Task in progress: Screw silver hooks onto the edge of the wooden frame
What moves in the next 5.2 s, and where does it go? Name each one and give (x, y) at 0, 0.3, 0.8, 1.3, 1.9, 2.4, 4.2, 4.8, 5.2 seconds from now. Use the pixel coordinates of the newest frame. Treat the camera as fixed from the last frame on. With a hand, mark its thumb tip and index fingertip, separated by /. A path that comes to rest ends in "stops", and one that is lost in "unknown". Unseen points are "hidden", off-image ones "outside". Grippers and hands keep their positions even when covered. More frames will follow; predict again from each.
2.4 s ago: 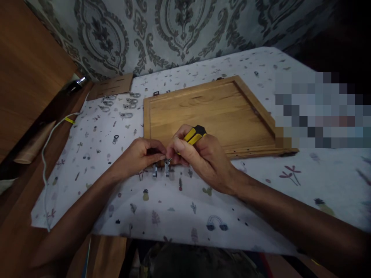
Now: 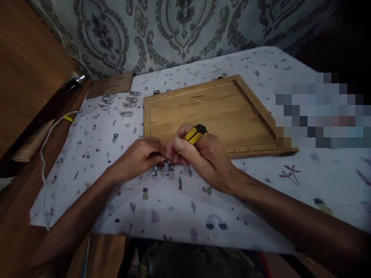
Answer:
left hand: (167, 157)/(168, 163) (166, 157)/(167, 163) (161, 151)/(161, 155) (168, 156)/(167, 159) (137, 129)/(140, 132) (87, 117)/(86, 116) (98, 124)/(99, 125) (154, 151)/(152, 149) (161, 160)/(159, 156)

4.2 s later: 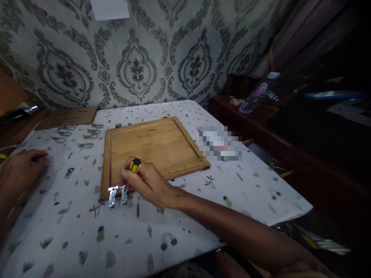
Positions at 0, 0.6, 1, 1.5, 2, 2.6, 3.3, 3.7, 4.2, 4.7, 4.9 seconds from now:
left hand: (48, 158)/(49, 158) (110, 180)/(109, 178) (116, 188)/(116, 185) (124, 188)/(123, 180) (126, 186)/(122, 180) (128, 185)/(123, 182) (120, 186)/(121, 188) (122, 186)/(128, 185) (123, 202)/(119, 185) (127, 204)/(121, 185) (126, 204)/(122, 187)
right hand: (115, 174)/(124, 181) (119, 169)/(122, 184) (118, 168)/(122, 184) (119, 168)/(123, 181) (121, 168)/(123, 182) (119, 168)/(124, 182) stops

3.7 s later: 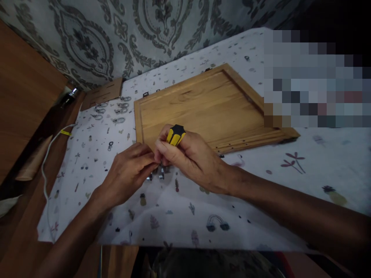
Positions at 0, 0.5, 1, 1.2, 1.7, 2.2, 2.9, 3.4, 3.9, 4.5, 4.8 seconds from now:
yellow and black screwdriver: (174, 137) (175, 137) (175, 137) (174, 137) (173, 138) (171, 137) (172, 138) (171, 139) (175, 129) (169, 135) (167, 135)
left hand: (157, 162)/(163, 161) (160, 178)/(154, 160) (164, 180)/(156, 161) (164, 179)/(158, 162) (163, 179)/(158, 164) (164, 180)/(159, 164) (164, 180)/(159, 161) (165, 180)/(162, 163) stops
right hand: (152, 141)/(160, 159) (153, 142)/(160, 158) (151, 141)/(158, 161) (149, 141)/(158, 160) (148, 142)/(158, 159) (144, 143)/(157, 160) (147, 144)/(156, 160) (146, 144)/(156, 161) (154, 121)/(160, 146) (152, 128)/(158, 150) (149, 130)/(156, 151)

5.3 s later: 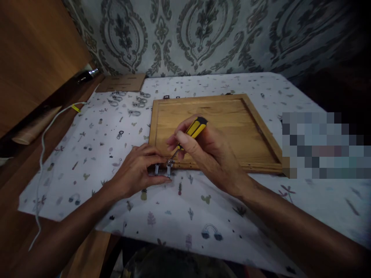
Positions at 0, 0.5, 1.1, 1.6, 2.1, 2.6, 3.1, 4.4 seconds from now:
yellow and black screwdriver: (190, 134) (180, 133) (180, 130) (185, 132) (189, 132) (188, 134) (187, 134) (197, 134)
right hand: (175, 135)/(177, 138) (170, 132)/(170, 136) (161, 137)/(177, 126) (165, 130)/(190, 132) (174, 131)/(188, 135) (172, 134)/(187, 137) (176, 134)/(185, 134) (183, 131)/(196, 132)

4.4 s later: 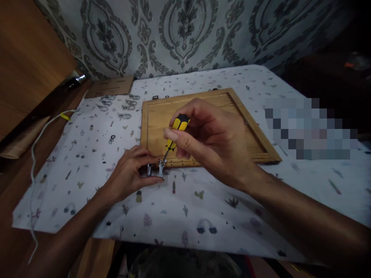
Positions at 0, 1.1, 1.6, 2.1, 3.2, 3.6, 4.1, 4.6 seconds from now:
yellow and black screwdriver: (175, 134) (164, 139) (159, 136) (159, 139) (163, 135) (162, 136) (163, 136) (167, 135)
right hand: (161, 132)/(176, 132) (158, 141)/(151, 132) (151, 138)/(148, 131) (150, 143)/(150, 137) (154, 133)/(159, 135) (153, 138)/(149, 127) (155, 138)/(153, 133) (153, 134)/(165, 134)

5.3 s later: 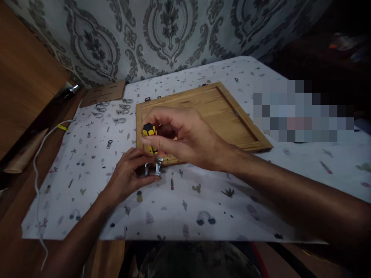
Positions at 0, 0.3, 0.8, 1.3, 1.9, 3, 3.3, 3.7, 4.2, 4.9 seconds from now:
right hand: (140, 141)/(150, 139) (137, 150)/(152, 136) (139, 146)/(151, 140) (140, 148)/(156, 142) (142, 130)/(160, 127) (140, 138)/(147, 130) (140, 139)/(154, 136) (142, 141)/(156, 136) stops

